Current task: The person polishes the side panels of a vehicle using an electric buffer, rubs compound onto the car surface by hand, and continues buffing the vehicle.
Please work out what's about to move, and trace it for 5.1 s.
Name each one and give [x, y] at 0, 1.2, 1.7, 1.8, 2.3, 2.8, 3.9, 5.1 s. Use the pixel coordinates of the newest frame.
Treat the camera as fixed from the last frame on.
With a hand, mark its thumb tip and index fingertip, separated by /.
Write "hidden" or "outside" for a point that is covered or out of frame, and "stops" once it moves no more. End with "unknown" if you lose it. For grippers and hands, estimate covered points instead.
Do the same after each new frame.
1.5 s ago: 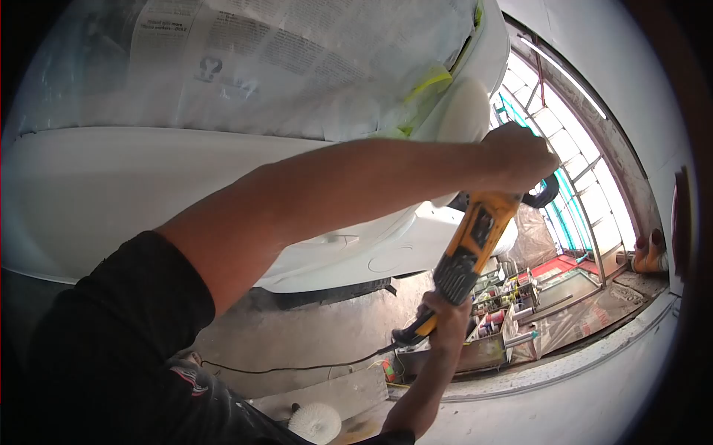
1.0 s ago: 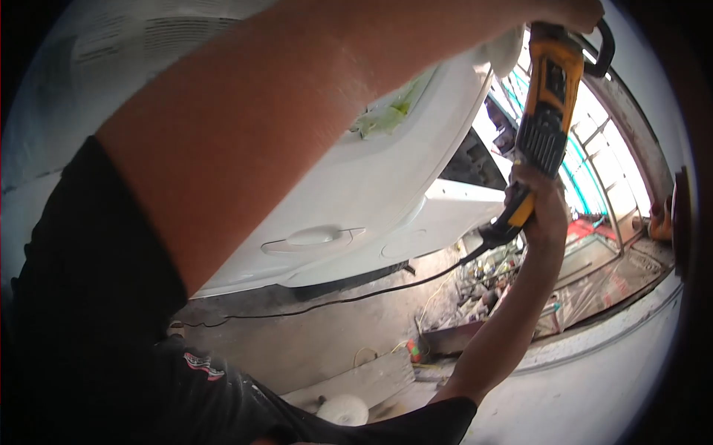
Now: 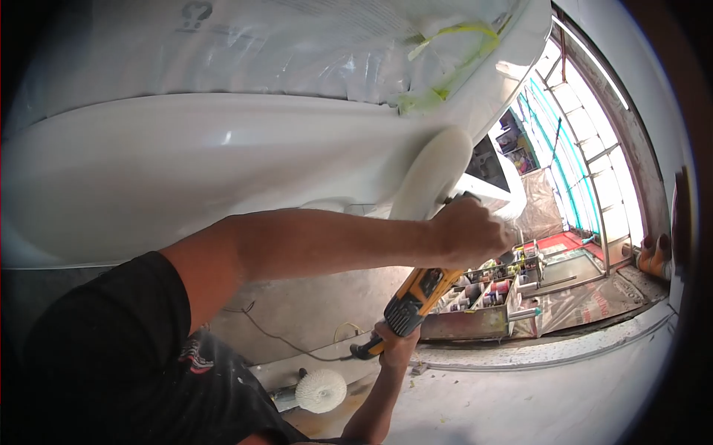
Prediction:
orange and black electric buffer: [438, 267] [588, 135] [496, 234] [471, 252] [362, 312] [356, 297] [375, 291] [304, 295]
left hand: [483, 245]/[483, 240] [626, 96]/[627, 93] [554, 198]/[555, 195] [522, 226]/[522, 223] [413, 299]/[410, 298] [402, 306]/[404, 304] [414, 299]/[415, 302] [329, 307]/[331, 306]
right hand: [380, 326]/[399, 310] [530, 233]/[541, 219] [426, 298]/[439, 288] [400, 312]/[412, 303] [312, 349]/[321, 336] [313, 358]/[318, 341] [322, 341]/[334, 320] [254, 338]/[267, 324]

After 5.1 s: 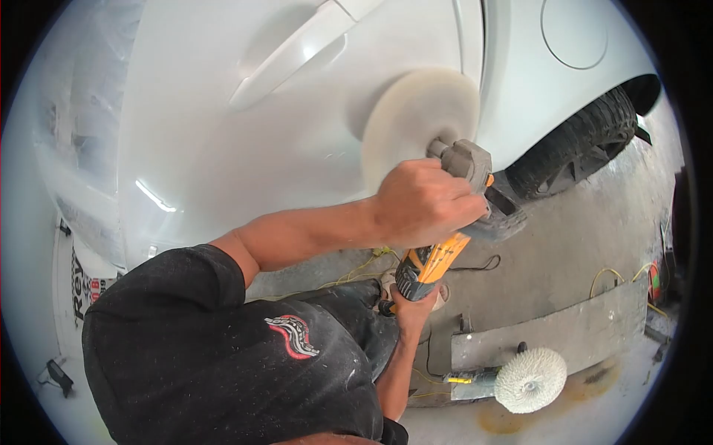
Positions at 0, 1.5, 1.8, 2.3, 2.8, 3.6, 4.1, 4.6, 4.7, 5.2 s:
orange and black electric buffer: [448, 206] [444, 183] [458, 190] [462, 196] [369, 232] [309, 242] [343, 232] [220, 232] [216, 220] [205, 202]
left hand: [466, 215]/[459, 211] [374, 224]/[341, 194] [372, 256]/[325, 243] [399, 212]/[360, 202] [289, 269]/[259, 261] [236, 286]/[218, 275] [273, 272]/[264, 262] [166, 284]/[138, 279] [158, 278]/[128, 273] [148, 268]/[117, 271]
right hand: [392, 286]/[426, 266] [447, 312]/[508, 273] [471, 329]/[529, 286] [444, 313]/[494, 292] [386, 338]/[432, 311] [340, 326]/[381, 298] [348, 327]/[390, 303] [254, 304]/[284, 271] [250, 298]/[276, 264] [240, 286]/[263, 252]

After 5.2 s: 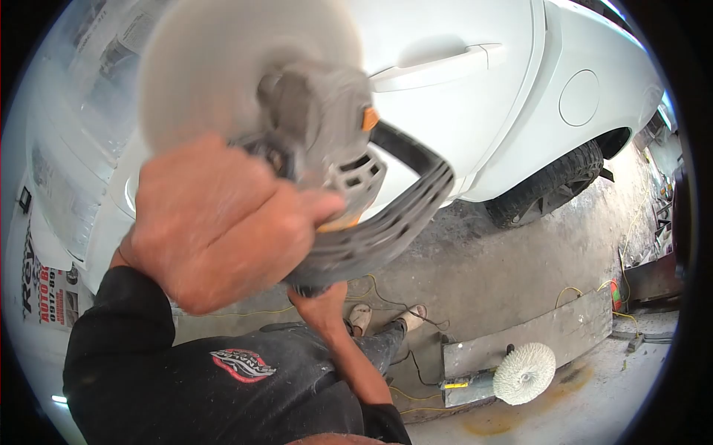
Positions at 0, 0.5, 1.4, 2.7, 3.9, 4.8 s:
orange and black electric buffer: [323, 167] [369, 214] [447, 214] [442, 230] [412, 239] [540, 184]
left hand: [314, 215]/[287, 201] [374, 235]/[357, 244] [411, 224]/[372, 218] [394, 234]/[364, 230] [368, 262]/[345, 253] [534, 195]/[534, 166]
right hand: [287, 284]/[323, 245] [340, 329]/[377, 292] [425, 338]/[467, 310] [412, 337]/[461, 313] [420, 338]/[457, 307] [515, 289]/[544, 264]

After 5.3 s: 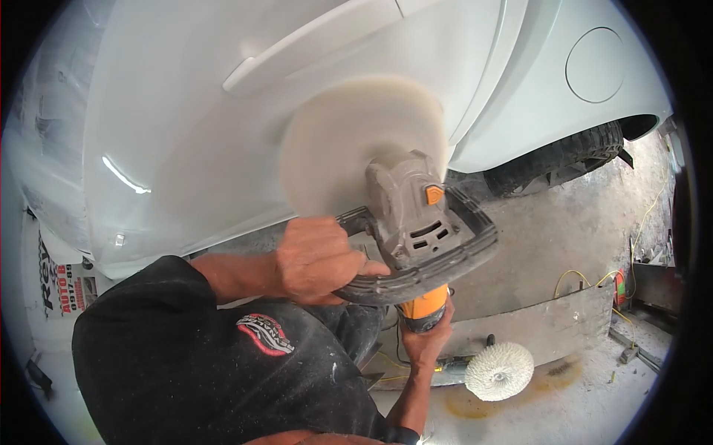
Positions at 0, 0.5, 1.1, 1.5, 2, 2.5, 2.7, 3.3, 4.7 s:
orange and black electric buffer: [412, 228] [455, 208] [287, 264] [324, 254] [397, 238] [378, 245] [415, 238] [427, 238] [348, 239]
left hand: [363, 277]/[354, 264] [466, 231]/[457, 225] [282, 280]/[277, 277] [337, 259]/[337, 255] [424, 232]/[425, 229] [403, 236]/[406, 234] [438, 227]/[442, 223] [461, 233]/[461, 229] [342, 267]/[337, 266]
right hand: [404, 314]/[444, 290] [397, 287]/[432, 271] [266, 307]/[287, 294] [289, 298]/[305, 287] [346, 277]/[362, 267] [328, 287]/[343, 278] [366, 283]/[382, 274] [379, 285]/[391, 274] [311, 290]/[338, 276]

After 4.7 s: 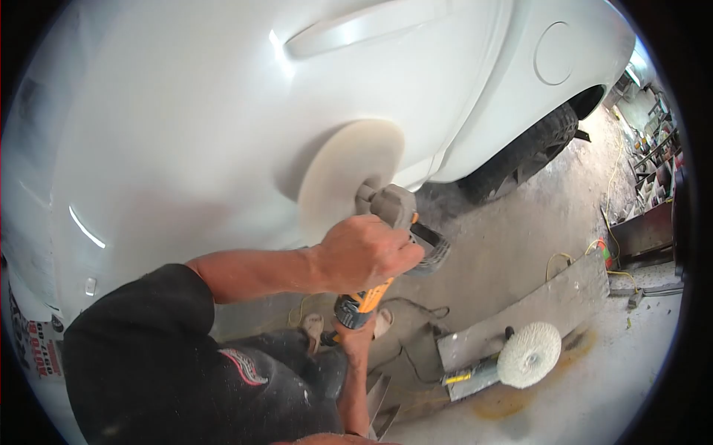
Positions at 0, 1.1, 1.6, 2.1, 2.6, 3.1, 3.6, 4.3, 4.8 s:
orange and black electric buffer: [377, 245] [289, 252] [294, 259] [159, 314] [155, 314] [150, 297] [88, 310] [65, 308] [90, 246]
left hand: [394, 261]/[393, 258] [231, 314]/[210, 318] [251, 297]/[229, 291] [112, 355]/[100, 356] [99, 354]/[90, 352] [85, 320]/[75, 310] [70, 353]/[60, 344] [37, 323]/[31, 317] unknown
right hand: [331, 319]/[357, 297] [276, 341]/[312, 316] [286, 350]/[322, 325] [205, 364]/[218, 343] [215, 376]/[234, 354] [249, 376]/[270, 353] [151, 387]/[146, 360] [145, 401]/[141, 391] [205, 370]/[230, 353]

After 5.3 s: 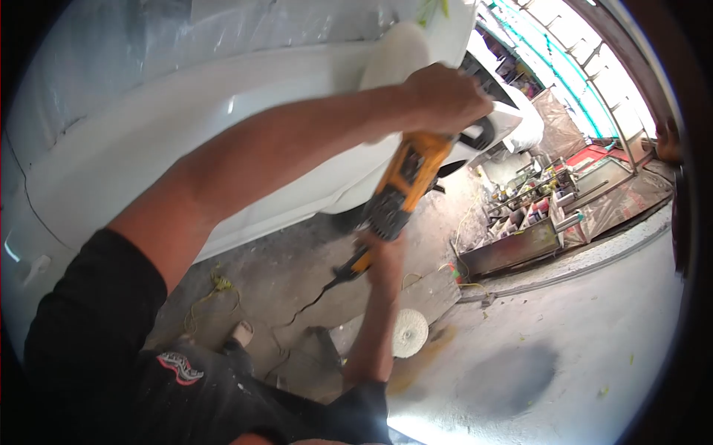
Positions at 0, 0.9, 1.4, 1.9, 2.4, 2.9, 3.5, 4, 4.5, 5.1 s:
orange and black electric buffer: [423, 150] [456, 157] [454, 155] [430, 180] [451, 160] [405, 194] [409, 197] [409, 152] [400, 149] [448, 139]
left hand: [465, 114]/[466, 108] [483, 147]/[483, 134] [453, 162]/[440, 158] [426, 190]/[418, 188] [444, 171]/[434, 168] [426, 203]/[421, 203] [441, 212]/[455, 198] [460, 172]/[472, 170] [462, 171]/[476, 173] [482, 132]/[489, 131]
right hand: [361, 232]/[377, 216] [418, 213]/[431, 202] [430, 211]/[450, 203] [412, 229]/[434, 219] [432, 212]/[453, 203] [378, 252]/[392, 240] [379, 269]/[388, 245] [355, 251]/[364, 216] [311, 236]/[310, 221] [387, 197]/[398, 182]

